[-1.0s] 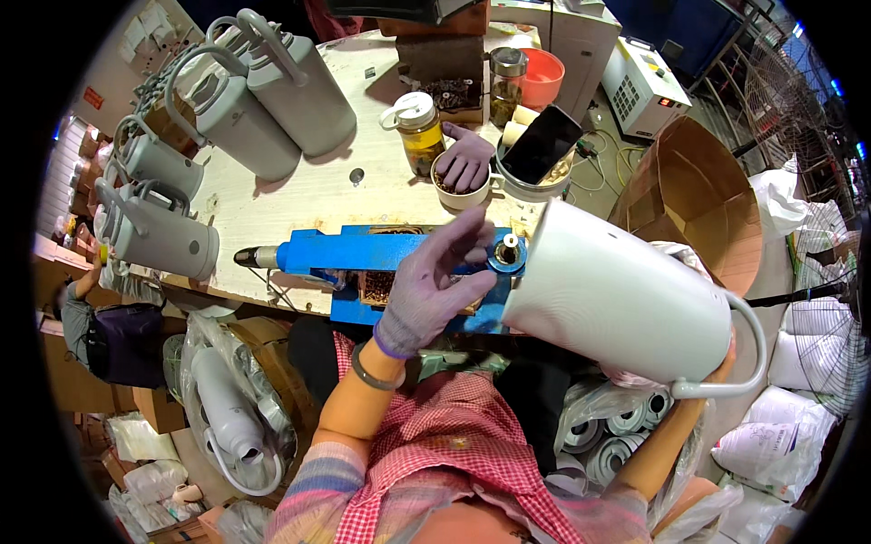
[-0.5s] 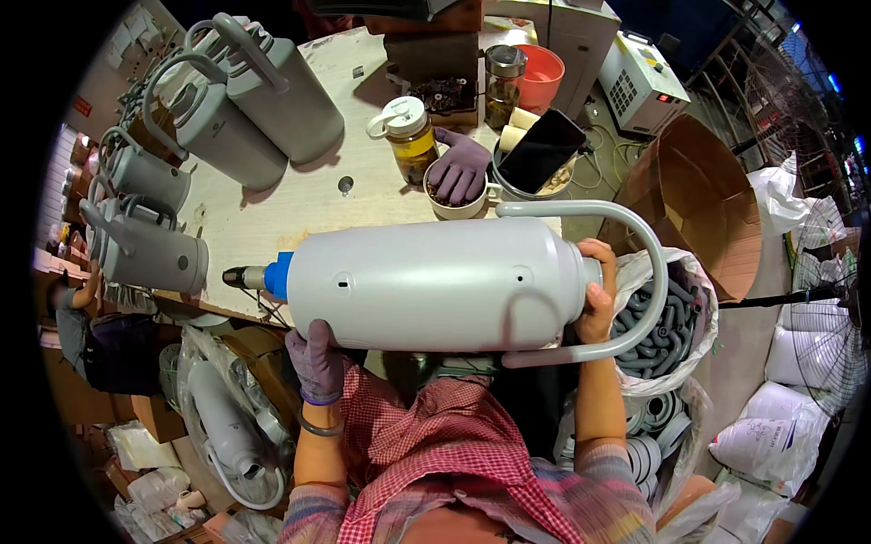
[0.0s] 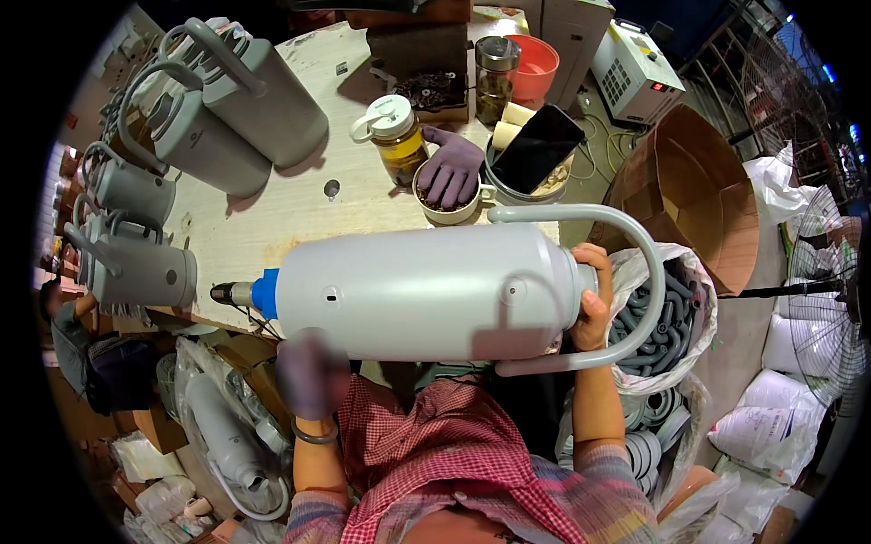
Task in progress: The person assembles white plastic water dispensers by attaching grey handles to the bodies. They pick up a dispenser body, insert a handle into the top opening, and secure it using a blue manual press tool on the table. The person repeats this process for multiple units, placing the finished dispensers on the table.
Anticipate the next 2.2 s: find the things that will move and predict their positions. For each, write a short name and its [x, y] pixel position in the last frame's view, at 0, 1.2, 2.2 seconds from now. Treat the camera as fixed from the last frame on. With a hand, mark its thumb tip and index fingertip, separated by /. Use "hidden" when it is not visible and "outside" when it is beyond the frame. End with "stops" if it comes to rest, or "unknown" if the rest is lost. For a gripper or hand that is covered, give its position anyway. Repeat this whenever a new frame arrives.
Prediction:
white plastic dispenser body with loop handle: [427, 292] [391, 263] [423, 286]
grey curved plastic handle: hidden [691, 340] [702, 356]
left hand: [331, 341]/[322, 345] [298, 321]/[279, 303] [317, 319]/[315, 300]
right hand: [585, 298]/[574, 254] [677, 373]/[688, 360] [699, 363]/[714, 338]

